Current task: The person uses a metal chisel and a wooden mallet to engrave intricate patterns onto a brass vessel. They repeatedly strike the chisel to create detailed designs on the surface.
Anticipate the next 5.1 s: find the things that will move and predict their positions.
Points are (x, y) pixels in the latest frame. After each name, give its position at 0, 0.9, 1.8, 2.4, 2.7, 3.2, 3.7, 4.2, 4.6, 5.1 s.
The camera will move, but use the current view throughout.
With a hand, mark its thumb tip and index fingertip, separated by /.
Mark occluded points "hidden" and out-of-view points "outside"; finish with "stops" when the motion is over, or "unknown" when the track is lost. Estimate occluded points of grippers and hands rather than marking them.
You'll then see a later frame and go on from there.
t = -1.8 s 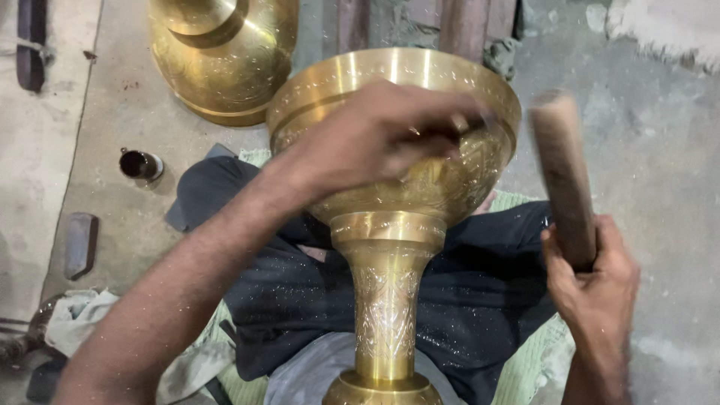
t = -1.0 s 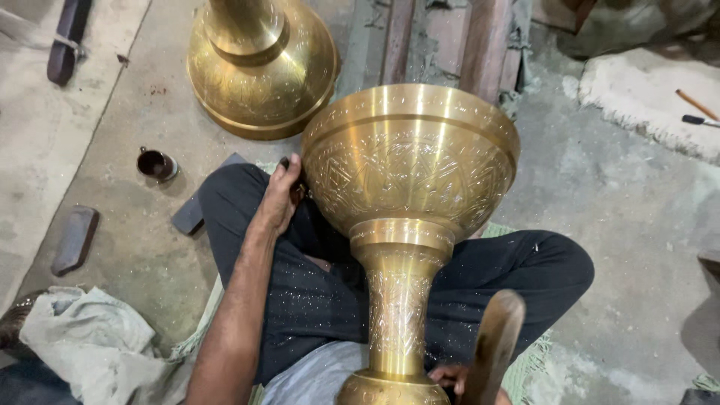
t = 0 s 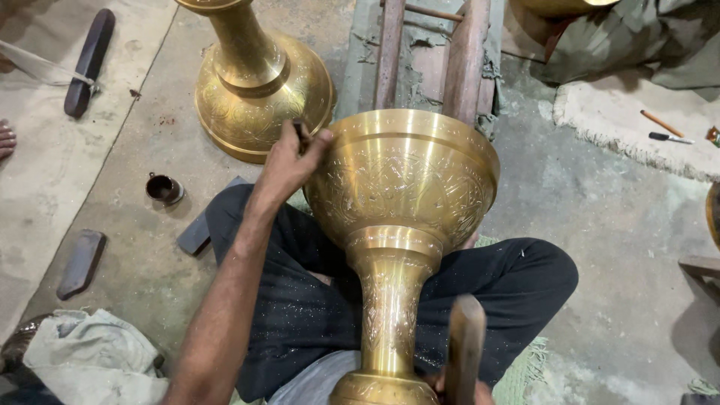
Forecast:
metal chisel: (302, 135) (494, 200) (482, 223) (485, 201) (477, 198) (472, 198) (437, 170) (421, 176) (412, 175) (414, 183)
wooden stick mallet: (464, 351) (532, 269) (517, 284) (501, 237) (548, 225) (516, 209) (544, 247) (529, 198) (501, 186) (496, 183)
left hand: (332, 122)/(311, 130) (484, 210)/(512, 198) (472, 217)/(482, 220) (476, 202)/(492, 193) (464, 206)/(482, 193) (465, 211)/(477, 190) (433, 186)/(443, 160) (429, 187)/(432, 160) (424, 185)/(423, 161) (427, 190)/(423, 169)
right hand: (437, 396)/(417, 367) (492, 317)/(494, 310) (493, 304)/(501, 295) (522, 300)/(527, 281) (552, 279)/(561, 268) (564, 268)/(566, 252) (513, 291)/(522, 286) (556, 271)/(570, 241) (571, 233)/(578, 205) (580, 209)/(580, 188)

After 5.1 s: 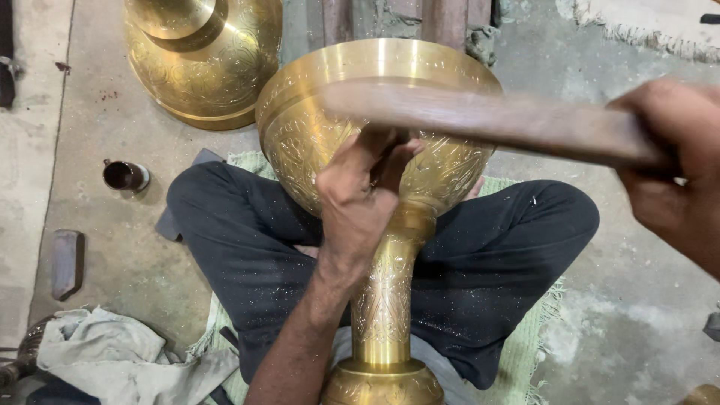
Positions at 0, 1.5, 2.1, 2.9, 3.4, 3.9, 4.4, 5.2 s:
metal chisel: (394, 139) (394, 136) (395, 143) (383, 146) (390, 141) (393, 148) (397, 155) (384, 146)
wooden stick mallet: (501, 121) (462, 96) (474, 114) (490, 119) (487, 109) (449, 132) (442, 127) (482, 109)
left hand: (411, 146)/(403, 120) (408, 151)/(403, 140) (392, 156)/(398, 159) (403, 152)/(396, 131) (404, 150)/(404, 132) (405, 156)/(401, 147) (402, 157)/(404, 149) (405, 150)/(398, 123)
right hand: (612, 145)/(613, 117) (587, 155)/(597, 126) (587, 161)/(593, 137) (583, 179)/(591, 148) (564, 161)/(575, 133) (573, 165)/(581, 140) (567, 183)/(567, 153) (575, 173)/(590, 143)

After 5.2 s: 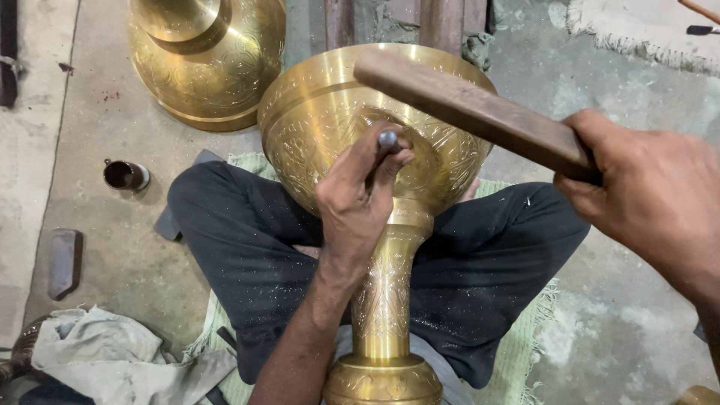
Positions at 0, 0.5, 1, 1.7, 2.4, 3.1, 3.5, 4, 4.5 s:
wooden stick mallet: (478, 113) (454, 145) (426, 124) (423, 134) (442, 160) (473, 107) (440, 145) (417, 143) (449, 165)
left hand: (404, 150)/(397, 124) (395, 151)/(399, 140) (399, 162)/(402, 151) (396, 165)/(400, 166) (398, 170)/(397, 175) (407, 159)/(400, 138) (400, 158)/(395, 166) (390, 161)/(392, 168) (402, 163)/(404, 158)
right hand: (567, 175)/(581, 146) (565, 176)/(569, 144) (550, 179)/(562, 150) (548, 187)/(554, 159) (562, 199)/(568, 175) (568, 172)/(567, 135) (546, 180)/(553, 150) (546, 200)/(552, 166) (561, 198)/(561, 163)

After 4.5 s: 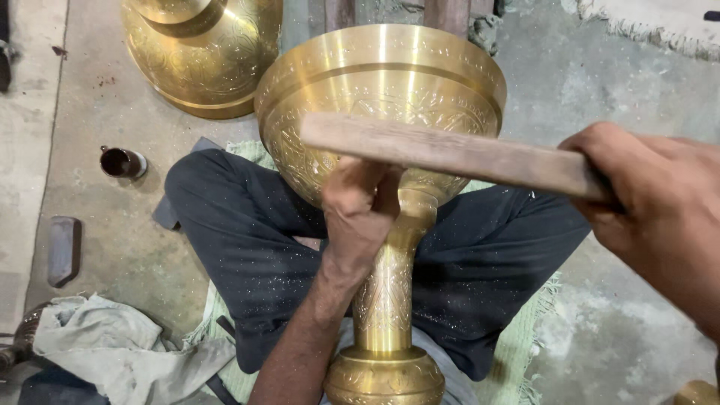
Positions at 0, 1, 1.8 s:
wooden stick mallet: (452, 155) (500, 167) (467, 134)
right hand: (567, 190)/(569, 154) (576, 216)/(585, 180) (578, 178)/(587, 146)

